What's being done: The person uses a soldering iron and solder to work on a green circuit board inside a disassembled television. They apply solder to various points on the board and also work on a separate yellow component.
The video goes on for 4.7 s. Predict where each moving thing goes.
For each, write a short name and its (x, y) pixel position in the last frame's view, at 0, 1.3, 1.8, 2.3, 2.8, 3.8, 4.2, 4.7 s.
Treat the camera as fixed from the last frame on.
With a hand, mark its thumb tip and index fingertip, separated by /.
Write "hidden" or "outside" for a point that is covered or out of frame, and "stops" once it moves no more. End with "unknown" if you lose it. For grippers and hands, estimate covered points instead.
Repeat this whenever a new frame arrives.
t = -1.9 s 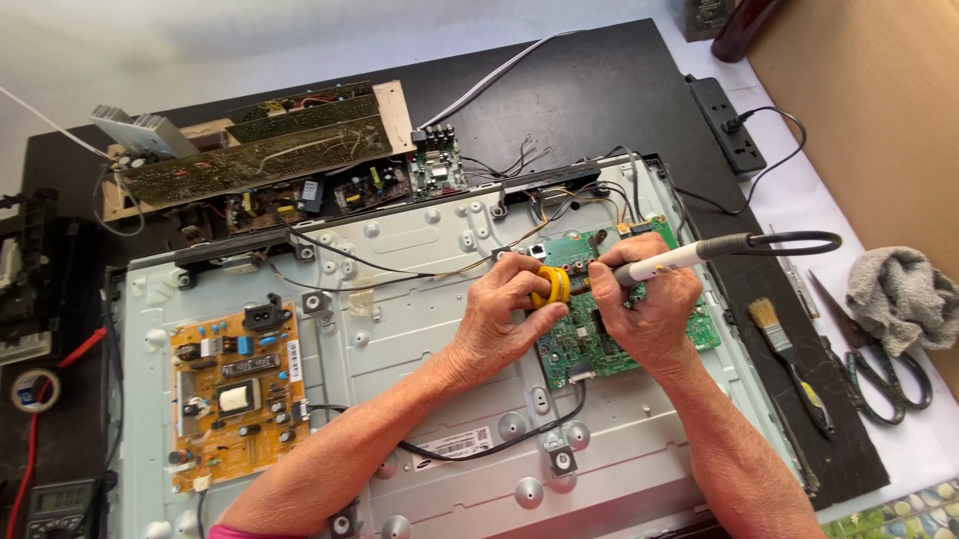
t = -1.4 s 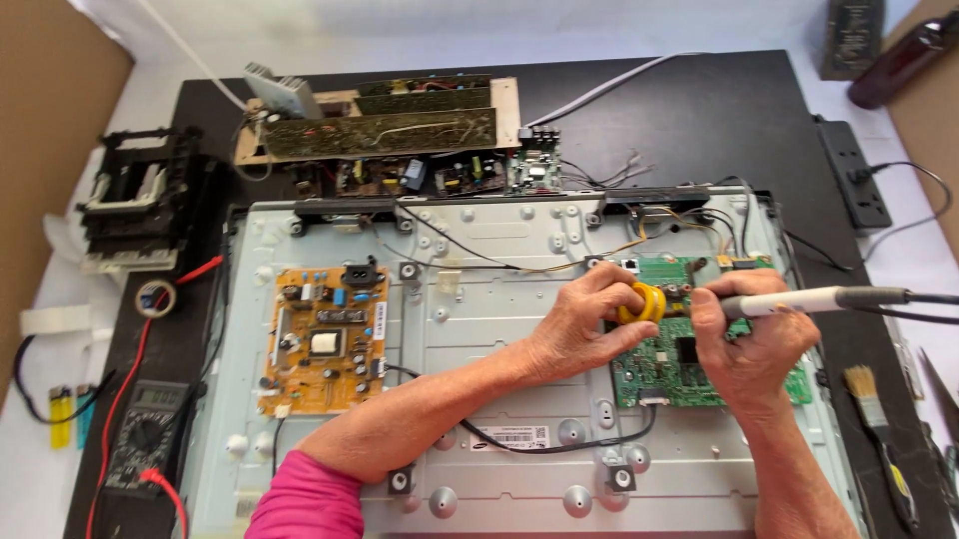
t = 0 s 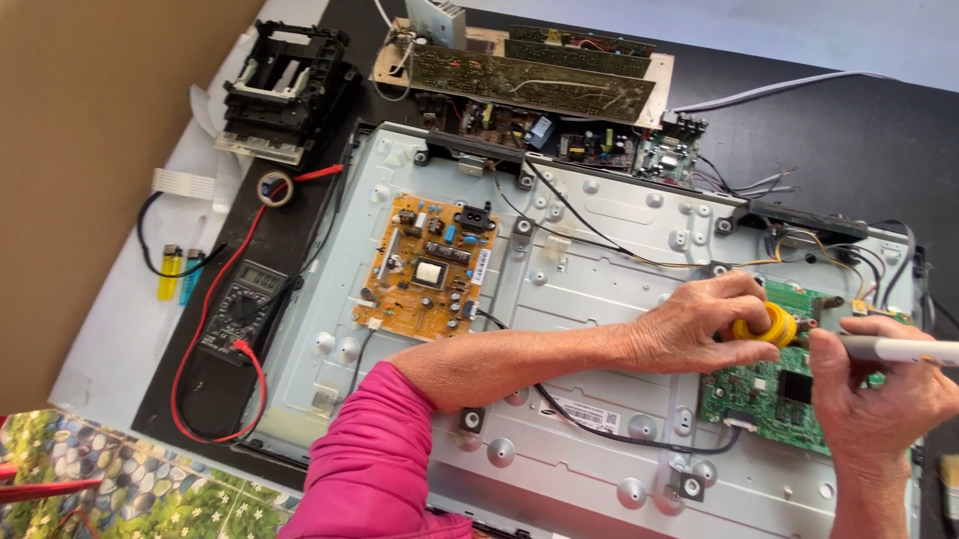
white soldering iron: (911, 350) (907, 366) (909, 359) (911, 369) stops

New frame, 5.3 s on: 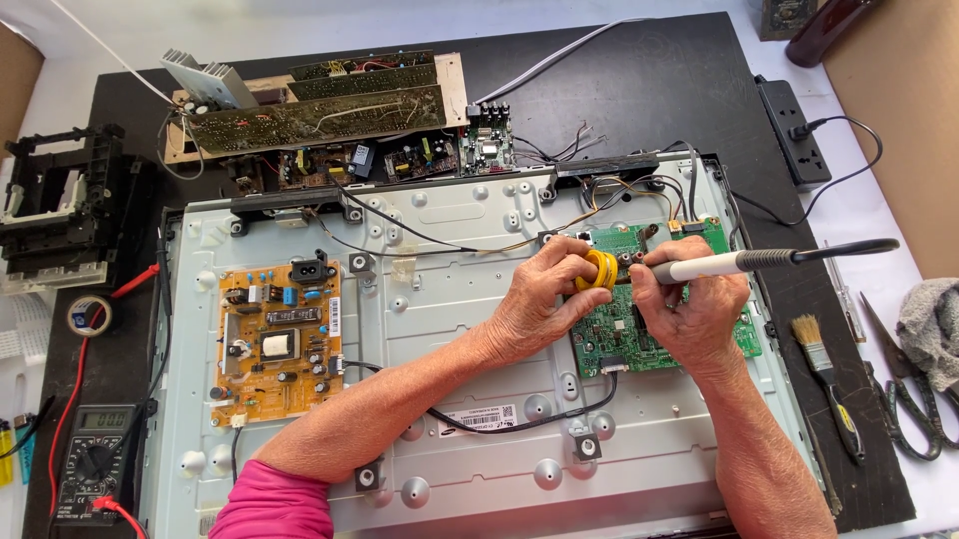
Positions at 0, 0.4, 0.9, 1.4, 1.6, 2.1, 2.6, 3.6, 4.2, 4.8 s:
white soldering iron: (700, 266) (699, 269) (703, 271) (705, 273) (701, 271) (701, 272) (702, 273) (699, 268) (721, 277) (706, 277)

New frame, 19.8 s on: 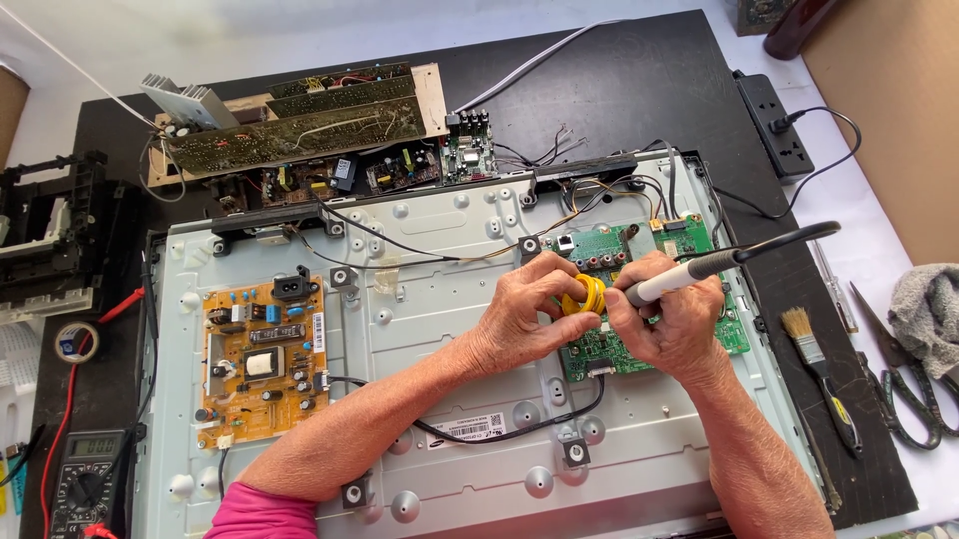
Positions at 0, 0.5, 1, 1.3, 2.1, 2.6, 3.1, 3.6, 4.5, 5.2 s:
white soldering iron: (664, 283) (664, 282) (665, 283) (665, 283) (665, 285) (665, 285) (666, 285) (667, 283) (667, 282) (790, 263)
yellow solder spool: (584, 295) (585, 295) (586, 297) (586, 296) (586, 297) (584, 294) (585, 294) (586, 294) (585, 293) (561, 249)
left hand: (596, 321)/(586, 301) (596, 321)/(586, 301) (597, 321)/(586, 301) (597, 321)/(586, 301) (596, 320)/(586, 302) (596, 316)/(585, 298) (597, 316)/(584, 298) (597, 317)/(586, 298) (596, 316)/(586, 296) (580, 262)/(557, 252)
right hand: (609, 286)/(619, 290) (609, 286)/(621, 293) (610, 286)/(621, 293) (609, 287)/(620, 292) (608, 288)/(619, 295) (608, 288)/(618, 293) (608, 287)/(618, 292) (611, 284)/(621, 289) (609, 283)/(621, 289) (677, 248)/(689, 243)

